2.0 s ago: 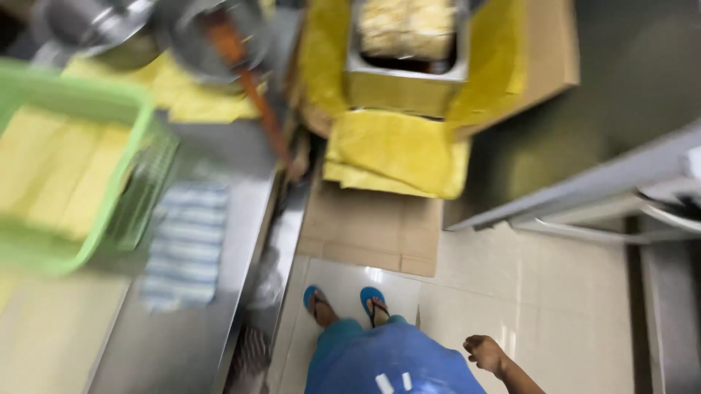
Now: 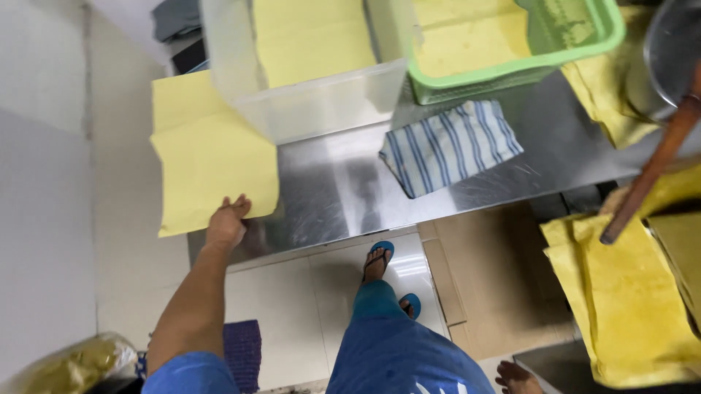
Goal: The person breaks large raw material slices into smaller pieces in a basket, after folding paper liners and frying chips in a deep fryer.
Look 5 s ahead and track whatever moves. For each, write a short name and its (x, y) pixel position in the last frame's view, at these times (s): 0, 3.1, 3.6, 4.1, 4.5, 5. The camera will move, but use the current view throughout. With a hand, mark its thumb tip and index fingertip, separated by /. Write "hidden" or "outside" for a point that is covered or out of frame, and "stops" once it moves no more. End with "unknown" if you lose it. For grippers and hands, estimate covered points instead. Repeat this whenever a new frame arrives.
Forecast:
left hand: (230, 226)/(250, 203) (453, 283)/(444, 267) unknown
right hand: (503, 371)/(495, 359) outside outside outside outside outside

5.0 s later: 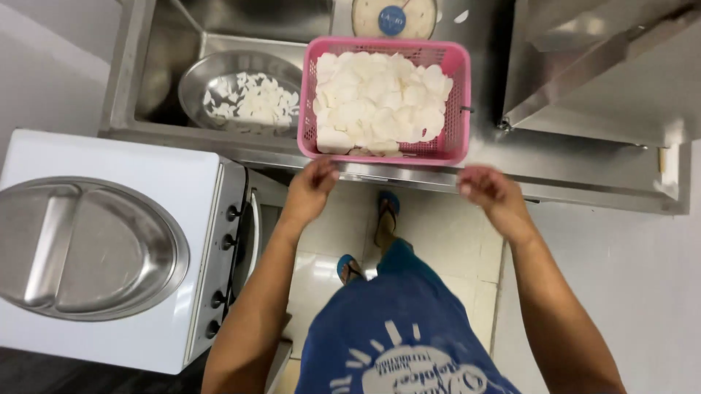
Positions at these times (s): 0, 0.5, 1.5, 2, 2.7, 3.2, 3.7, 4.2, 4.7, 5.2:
bunch of white round slices: (379, 101) (372, 122) (363, 118) (365, 126) (385, 134) (382, 143) (380, 140) stops
left hand: (339, 179)/(334, 174) (351, 100)/(327, 90) (358, 106)/(331, 69) (360, 98)/(338, 65) (375, 86)/(370, 77) (343, 110)/(343, 98) (354, 92)/(355, 85) (347, 110)/(345, 93) (340, 121)/(343, 117) (351, 93)/(342, 78)
right hand: (455, 196)/(464, 190) (394, 79)/(410, 60) (360, 74)/(367, 61) (349, 73)/(349, 69) (408, 86)/(403, 75) (426, 105)/(421, 97) (395, 101)/(392, 95) (361, 84)/(369, 67) (389, 105)/(383, 104) (378, 101)/(375, 101)

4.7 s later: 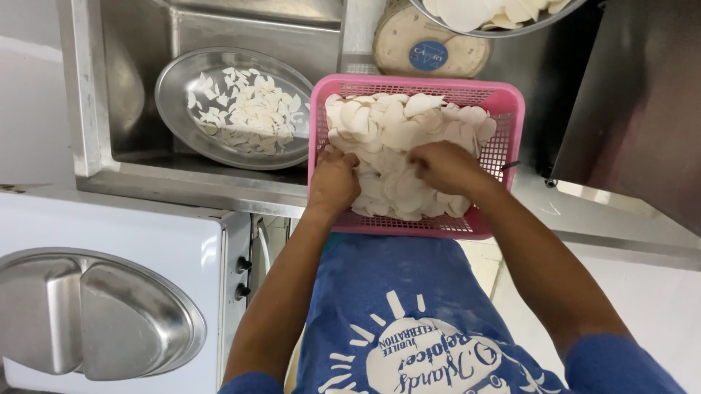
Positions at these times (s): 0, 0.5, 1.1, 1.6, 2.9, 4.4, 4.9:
left hand: (354, 171)/(358, 164) (369, 145)/(357, 124) (357, 149)/(350, 114) (356, 161)/(359, 148) (354, 184)/(351, 171) (354, 159)/(350, 150) (346, 181)/(346, 171)
right hand: (417, 169)/(409, 161) (404, 161)/(399, 155) (365, 139)/(362, 128) (436, 133)/(429, 123) (338, 125)/(341, 107) (369, 161)/(368, 160) (358, 128)/(359, 116)

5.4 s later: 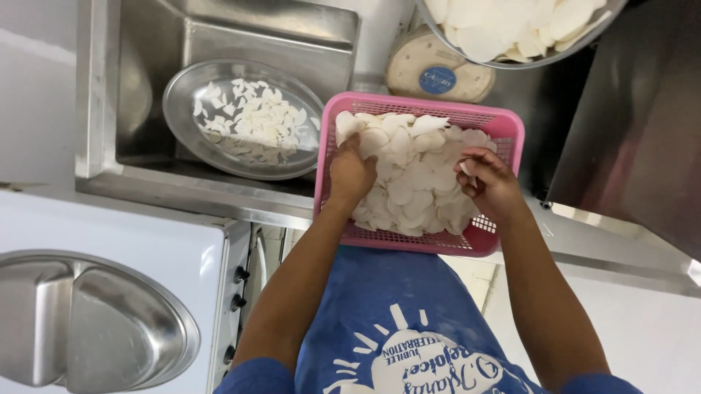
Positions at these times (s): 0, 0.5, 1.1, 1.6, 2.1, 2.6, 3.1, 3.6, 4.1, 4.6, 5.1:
bunch of white round slices: (407, 171) (407, 172) (412, 173) (406, 160) (400, 155) (399, 172) (408, 179) (419, 174) stops
left hand: (373, 157)/(359, 137) (370, 168)/(368, 165) (373, 160)/(372, 148) (392, 165)/(380, 125) (392, 184)/(383, 136) (390, 203)/(384, 153) (401, 216)/(402, 170) (397, 186)/(396, 166) (382, 174)/(375, 160) (369, 163)/(374, 162) (384, 181)/(380, 159)
right hand: (464, 165)/(464, 154) (345, 118)/(348, 95) (438, 150)/(450, 131) (413, 160)/(422, 139) (406, 170)/(412, 142) (413, 205)/(408, 166) (434, 202)/(419, 181) (436, 182)/(427, 163) (451, 174)/(453, 154) (459, 178)/(452, 169) (453, 187)/(455, 182)

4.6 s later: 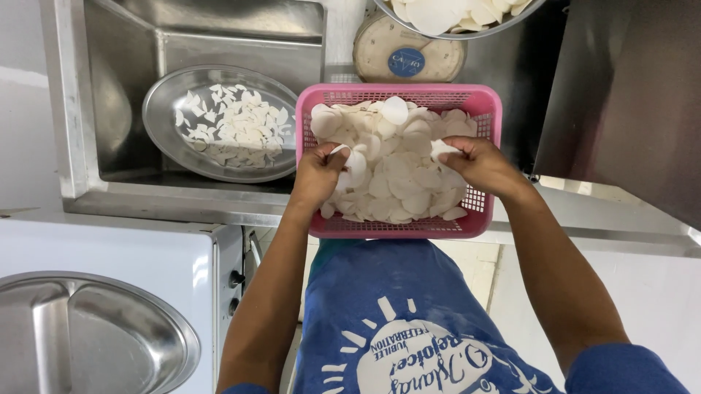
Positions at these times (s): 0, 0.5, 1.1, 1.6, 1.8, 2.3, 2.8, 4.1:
bunch of white round slices: (394, 162) (395, 161) (384, 159) (376, 157) (388, 158) stops
left hand: (347, 152)/(352, 150) (366, 169)/(360, 148) (342, 172)/(344, 167) (340, 169)/(342, 156) (347, 160)/(352, 155) (368, 161)/(368, 152) (342, 167)/(346, 160) (367, 154)/(358, 130)
right hand: (438, 158)/(431, 149) (434, 168)/(437, 162) (379, 144)/(382, 131) (381, 139)/(375, 133) (424, 146)/(421, 137) (390, 165)/(387, 168) (401, 168)/(398, 169) (407, 145)/(423, 122)

